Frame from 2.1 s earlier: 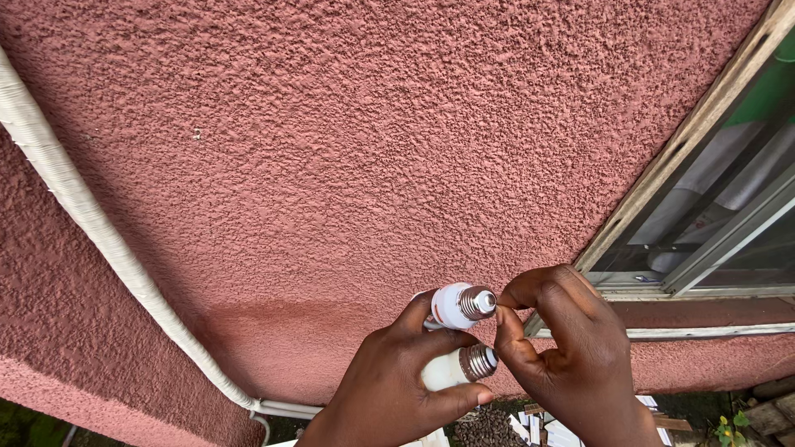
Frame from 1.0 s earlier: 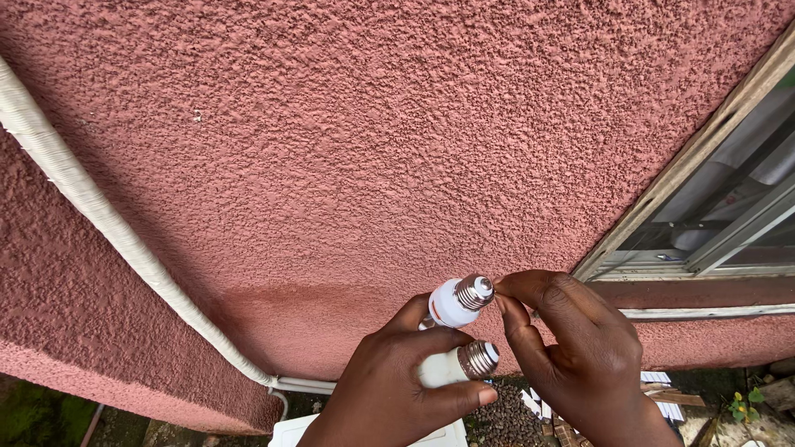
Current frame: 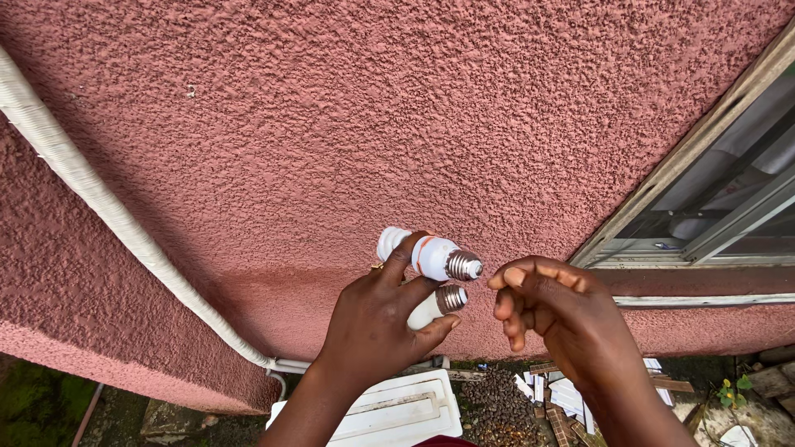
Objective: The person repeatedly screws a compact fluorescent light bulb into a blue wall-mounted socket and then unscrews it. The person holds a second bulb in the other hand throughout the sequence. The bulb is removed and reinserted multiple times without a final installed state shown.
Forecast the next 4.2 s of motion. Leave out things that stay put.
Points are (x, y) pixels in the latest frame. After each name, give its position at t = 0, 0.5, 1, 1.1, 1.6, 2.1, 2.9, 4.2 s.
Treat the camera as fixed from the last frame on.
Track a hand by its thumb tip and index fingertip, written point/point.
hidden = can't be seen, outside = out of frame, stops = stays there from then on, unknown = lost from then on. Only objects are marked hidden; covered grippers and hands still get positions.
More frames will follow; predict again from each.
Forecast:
spiral compact fluorescent bulb: (426, 255) (439, 264) (448, 273) (449, 275) (432, 256) (425, 259) (453, 279) (455, 281)
white LED bulb: (425, 310) (434, 327) (441, 335) (442, 336) (434, 309) (424, 319) (430, 338) (438, 340)
left hand: (452, 322)/(440, 285) (478, 349)/(461, 296) (485, 362)/(470, 313) (487, 364)/(471, 314) (449, 326)/(434, 289) (462, 339)/(450, 288) (484, 371)/(471, 321) (483, 369)/(471, 319)
right hand: (516, 285)/(503, 286) (511, 271)/(515, 257) (506, 277)/(510, 260) (505, 278)/(513, 262) (508, 285)/(500, 289) (523, 292)/(522, 281) (500, 267)/(500, 255) (513, 256)/(487, 251)

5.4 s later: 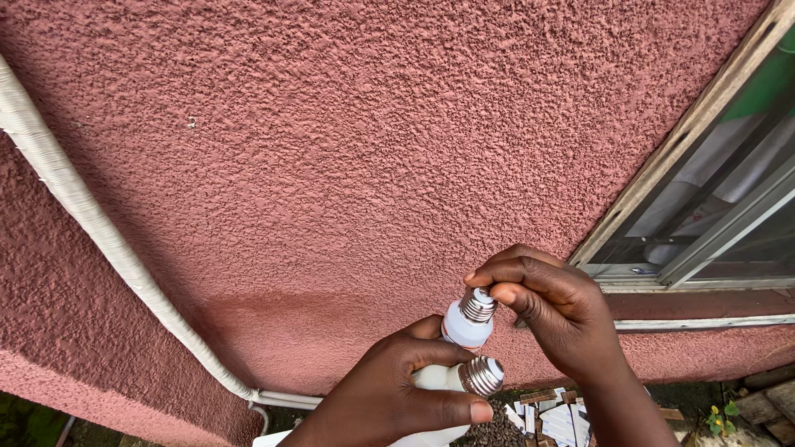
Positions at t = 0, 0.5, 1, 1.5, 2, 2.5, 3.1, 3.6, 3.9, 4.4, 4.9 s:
spiral compact fluorescent bulb: (467, 324) (471, 327) (469, 331) (468, 330) (465, 330) (469, 334) (475, 335) (477, 332) (479, 320) (451, 313) outside
white LED bulb: (437, 387) (436, 391) (440, 392) (448, 391) (447, 389) (449, 391) (447, 389) (450, 386) (449, 376) (412, 167) (386, 12)
left hand: (487, 417)/(492, 369) (481, 409)/(488, 382) (490, 423)/(492, 375) (498, 426)/(487, 378) (496, 427)/(477, 382) (499, 428)/(485, 382) (493, 425)/(487, 386) (497, 419)/(484, 386) (492, 405)/(493, 377) (398, 250)/(440, 243) outside
right hand: (497, 292)/(479, 280) (499, 295)/(480, 278) (512, 310)/(493, 289) (520, 313)/(499, 295) (515, 319)/(499, 298) (517, 319)/(499, 298) (515, 315)/(499, 297) (515, 316)/(501, 292) (532, 294)/(507, 269) (482, 288)/(484, 258) outside

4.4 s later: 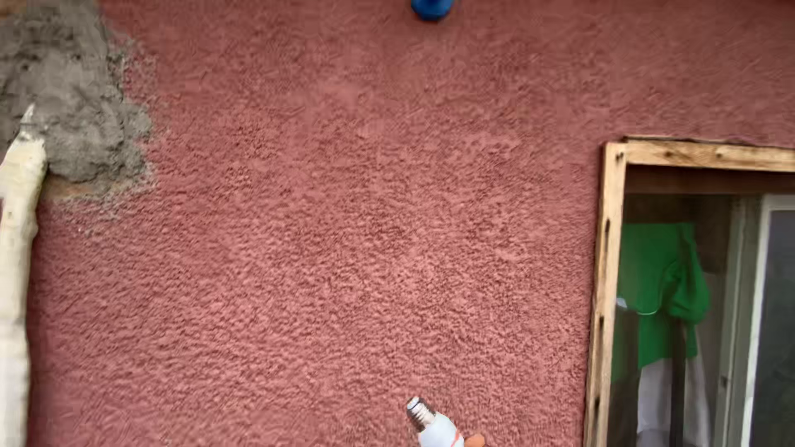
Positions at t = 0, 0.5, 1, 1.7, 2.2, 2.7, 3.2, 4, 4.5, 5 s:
spiral compact fluorescent bulb: (439, 431) outside outside outside outside outside outside outside outside outside
white LED bulb: (404, 281) (385, 149) (383, 18) (392, 8) stops
left hand: (387, 363)/(428, 354) (383, 116)/(396, 121) outside outside outside outside outside outside outside outside
right hand: (470, 403)/(471, 368) outside outside outside outside outside outside outside outside outside

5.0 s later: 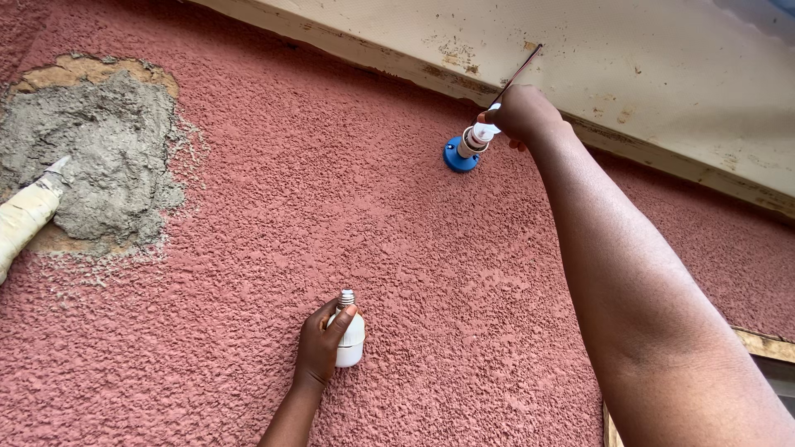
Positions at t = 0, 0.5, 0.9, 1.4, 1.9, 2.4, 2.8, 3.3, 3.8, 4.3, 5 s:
right hand: (481, 119)/(503, 128) (477, 110)/(501, 120) (483, 132)/(495, 125) (498, 104)/(506, 90) (495, 111)/(502, 106) (478, 112)/(496, 111) (484, 114)/(500, 112) (481, 123)/(498, 126) (479, 119)/(499, 123) (486, 124)/(497, 120) (485, 130)/(478, 105)

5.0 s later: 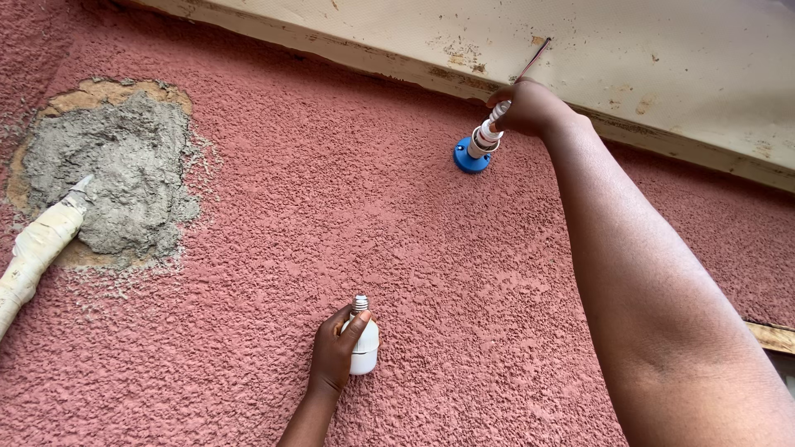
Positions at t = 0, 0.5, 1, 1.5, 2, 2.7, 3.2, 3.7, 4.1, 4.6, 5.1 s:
right hand: (496, 131)/(488, 106) (502, 123)/(492, 99) (494, 126)/(505, 103) (495, 120)/(506, 116) (506, 128)/(503, 91) (509, 121)/(486, 110) (493, 98)/(513, 116) (513, 117)/(488, 111) (503, 129)/(481, 115) (504, 126)/(499, 101) (518, 125)/(487, 109)

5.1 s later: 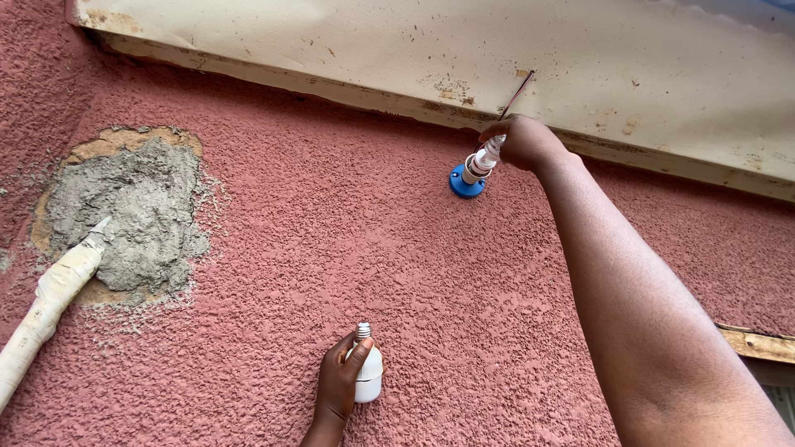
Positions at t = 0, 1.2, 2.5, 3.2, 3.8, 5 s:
right hand: (509, 156)/(479, 143) (511, 165)/(493, 121) (490, 159)/(500, 152) (482, 158)/(497, 156) (500, 121)/(519, 143) (488, 147)/(519, 158)

